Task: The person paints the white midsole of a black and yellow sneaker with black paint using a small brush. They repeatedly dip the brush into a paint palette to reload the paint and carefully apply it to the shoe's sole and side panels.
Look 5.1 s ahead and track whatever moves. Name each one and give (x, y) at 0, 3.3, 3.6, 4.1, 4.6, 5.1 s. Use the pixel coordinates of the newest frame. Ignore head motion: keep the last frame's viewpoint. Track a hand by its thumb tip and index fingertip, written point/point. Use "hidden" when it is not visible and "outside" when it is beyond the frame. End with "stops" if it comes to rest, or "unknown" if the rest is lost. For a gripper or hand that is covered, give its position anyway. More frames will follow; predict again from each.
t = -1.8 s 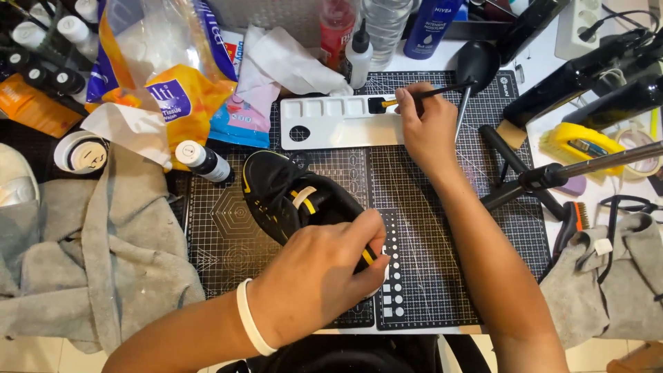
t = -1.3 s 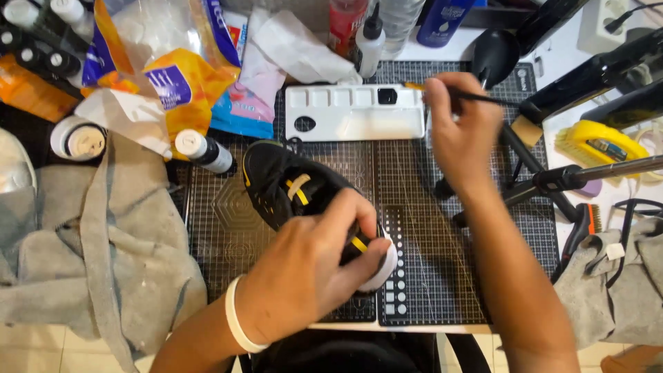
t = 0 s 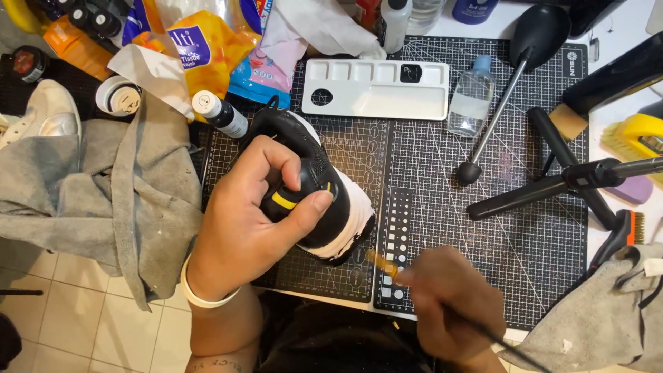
small black paintbrush with gold ferrule: (456, 315) (418, 337) (422, 341) (474, 312) (464, 320) (457, 316)
left hand: (321, 193)/(292, 187) (383, 194)/(361, 183) (381, 197)/(359, 184) stops
right hand: (420, 288)/(404, 286) (450, 299)/(469, 322) (418, 315)/(413, 300) (440, 283)/(436, 274) (431, 295)/(426, 282) (418, 288)/(417, 275)

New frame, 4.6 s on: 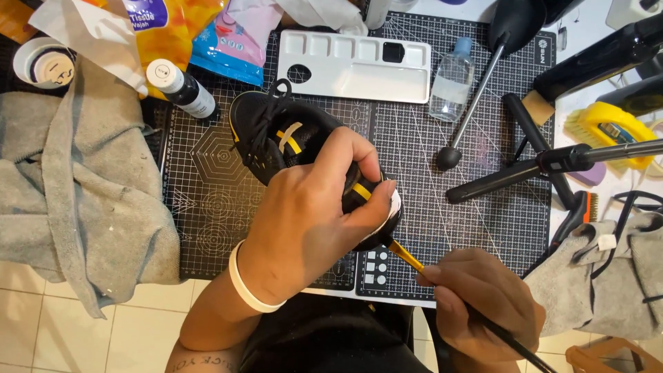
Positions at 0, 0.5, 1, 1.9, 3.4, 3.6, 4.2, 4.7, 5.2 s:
small black paintbrush with gold ferrule: (474, 311) (469, 307) (505, 291) (521, 241) (514, 279) (459, 327) (494, 290) (466, 315) (481, 300)
left hand: (389, 190)/(367, 173) (386, 191)/(365, 176) (389, 191)/(368, 177) (390, 192)/(372, 180) (390, 193)/(366, 176) (394, 190)/(372, 174) (400, 185)/(380, 172) (400, 184)/(384, 173) (400, 182)/(386, 175)
right hand: (440, 287)/(431, 273) (426, 281)/(423, 267) (444, 245)/(436, 241) (461, 214)/(443, 209) (470, 257)/(444, 255) (436, 299)/(414, 286) (458, 263)/(439, 251) (426, 289)/(423, 274) (424, 258)/(425, 251)

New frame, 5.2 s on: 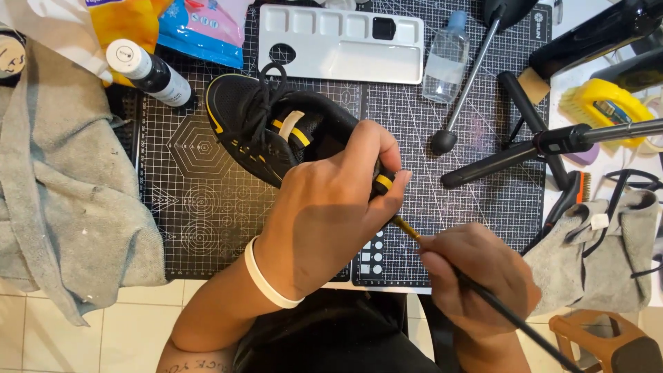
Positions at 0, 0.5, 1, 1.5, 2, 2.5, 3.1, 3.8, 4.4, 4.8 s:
black and yellow sneaker: (304, 147) (302, 146) (299, 147) (300, 148) (301, 148) (298, 146) (293, 146) (288, 146) (293, 149) (288, 149)
small black paintbrush with gold ferrule: (489, 297) (463, 305) (480, 297) (512, 260) (454, 312) (448, 310) (416, 316) (433, 311) (394, 321) (443, 308)
right hand: (427, 254)/(428, 246) (400, 275)/(406, 259) (413, 264)/(416, 256) (444, 218)/(439, 211) (393, 274)/(399, 262) (392, 272)/(392, 255) (364, 276)/(373, 262) (393, 271)/(396, 259) (354, 278)/(362, 266) (408, 265)/(405, 259)

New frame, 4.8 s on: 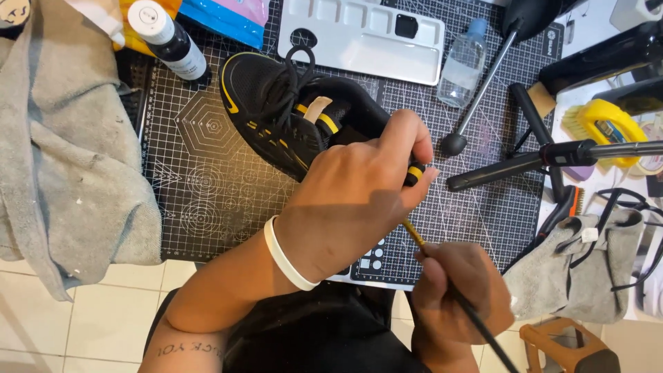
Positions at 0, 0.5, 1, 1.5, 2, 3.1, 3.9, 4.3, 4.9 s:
black and yellow sneaker: (322, 133) (325, 131) (323, 132) (327, 131) (327, 132) (325, 133) (335, 139) stops
small black paintbrush with gold ferrule: (464, 303) (401, 321) (406, 321) (437, 318) (408, 318) (417, 321) (414, 328) (470, 321) (455, 324)
right hand: (432, 259)/(424, 254) (369, 276)/(377, 263) (370, 275)/(379, 263) (408, 279)/(408, 266) (380, 281)/(387, 267) (386, 283)/(392, 266) (377, 286)/(386, 269) (436, 277)/(430, 270) (419, 278)/(421, 269)

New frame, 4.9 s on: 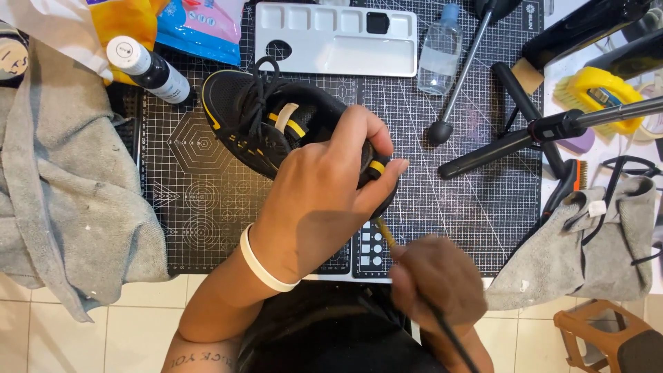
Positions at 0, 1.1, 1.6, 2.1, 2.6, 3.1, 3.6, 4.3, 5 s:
black and yellow sneaker: (294, 140) (260, 214) (253, 153) (236, 146) (240, 148) (239, 146) (234, 141) (231, 141) (224, 141)
small black paintbrush with gold ferrule: (433, 309) (511, 232) (508, 67) outside outside (403, 214) (379, 216) (307, 201) (308, 193)
left hand: (400, 166)/(377, 150) (304, 290)/(267, 286) (256, 230)/(227, 237) (226, 219)/(211, 206) (234, 219)/(207, 214) (228, 211)/(196, 227) (218, 208)/(199, 215) (214, 209)/(197, 215) (218, 206)/(199, 206)
right hand: (395, 267)/(398, 257) (490, 207)/(474, 199) (466, 53)/(457, 61) outside outside (383, 200)/(368, 199) (376, 220)/(355, 211) (288, 212)/(281, 206) (275, 208)/(288, 205)

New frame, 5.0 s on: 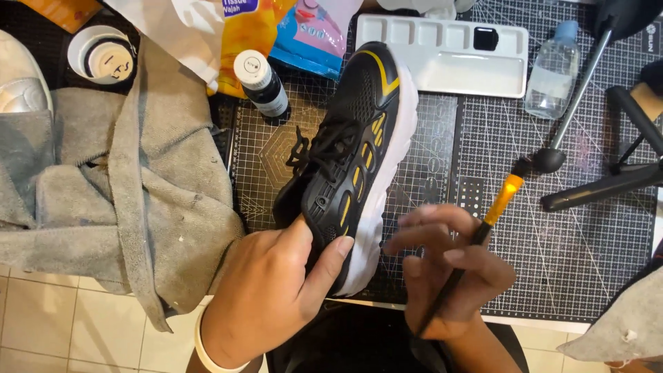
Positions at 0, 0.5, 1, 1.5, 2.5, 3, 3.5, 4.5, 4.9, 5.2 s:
black and yellow sneaker: (350, 171) (352, 171) (356, 167) (358, 169) (355, 167) (349, 167) (350, 168) (353, 184) (349, 204) (346, 211)
small black paintbrush with gold ferrule: (471, 247) (514, 293) (486, 312) (488, 249) (475, 291) (485, 236) (477, 323) (452, 362) outside outside
left hand: (344, 243)/(316, 239) (341, 245)/(314, 242) (342, 243)/(316, 241) (345, 244)/(315, 244) (337, 242)/(301, 254) (331, 243)/(298, 257) (334, 244)/(294, 261) (352, 253)/(310, 268) (373, 254)/(337, 257) (373, 257)/(339, 267)
right hand: (419, 255)/(451, 260) (511, 294)/(488, 273) (433, 296)/(413, 288) (424, 233)/(430, 243) (416, 294)/(406, 288) (417, 228)/(420, 231) (395, 304)/(373, 273) (430, 351)/(421, 324) (389, 363)/(386, 340) (369, 369)/(370, 348)

